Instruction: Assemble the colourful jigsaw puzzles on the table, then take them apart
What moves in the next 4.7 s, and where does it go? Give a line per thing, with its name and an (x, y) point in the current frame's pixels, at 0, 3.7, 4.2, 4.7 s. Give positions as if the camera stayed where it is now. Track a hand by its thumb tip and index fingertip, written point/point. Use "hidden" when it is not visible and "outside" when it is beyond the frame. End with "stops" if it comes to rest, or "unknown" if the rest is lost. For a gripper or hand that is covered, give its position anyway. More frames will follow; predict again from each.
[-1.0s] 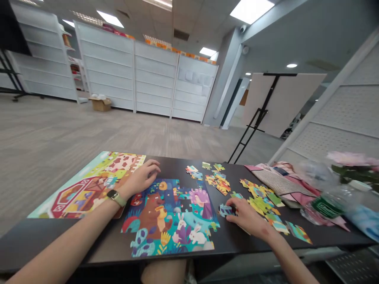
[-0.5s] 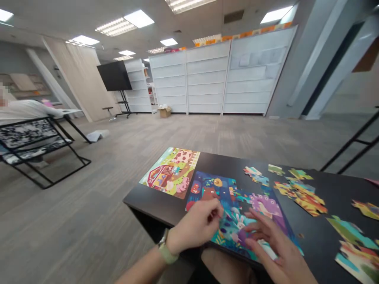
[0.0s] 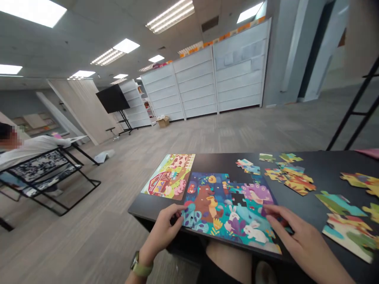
teal puzzle piece: hidden outside outside (317, 182)
right hand: (268, 217)/(264, 210) outside outside (320, 189)/(316, 180)

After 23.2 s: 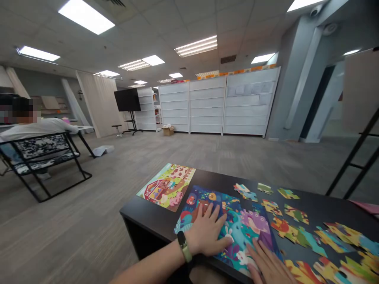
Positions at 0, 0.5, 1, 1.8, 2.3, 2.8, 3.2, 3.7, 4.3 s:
orange and yellow puzzle piece: hidden hidden hidden hidden hidden hidden (364, 244) (345, 238) (369, 236)
left hand: (236, 243)/(230, 215) (271, 238)/(265, 214) (302, 245)/(297, 229) (309, 262)/(341, 275) (306, 246)/(319, 251) (308, 255)/(326, 259) (305, 253)/(320, 255) (304, 256)/(315, 254) (313, 264)/(317, 254)

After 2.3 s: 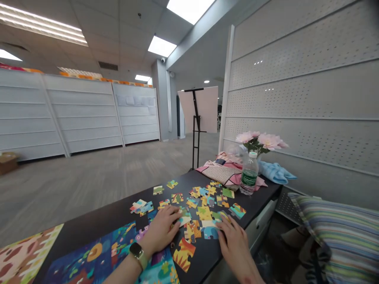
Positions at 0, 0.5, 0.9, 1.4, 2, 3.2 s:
left hand: (180, 222)/(186, 218) (181, 228)/(188, 220) (180, 227)/(186, 220) (180, 231)/(184, 222) (185, 231)/(186, 220) (128, 239)/(134, 217)
right hand: (221, 229)/(216, 226) (211, 209)/(202, 203) (212, 192)/(207, 194) (199, 198)/(192, 192) (199, 189)/(197, 188) (138, 217)/(137, 206)

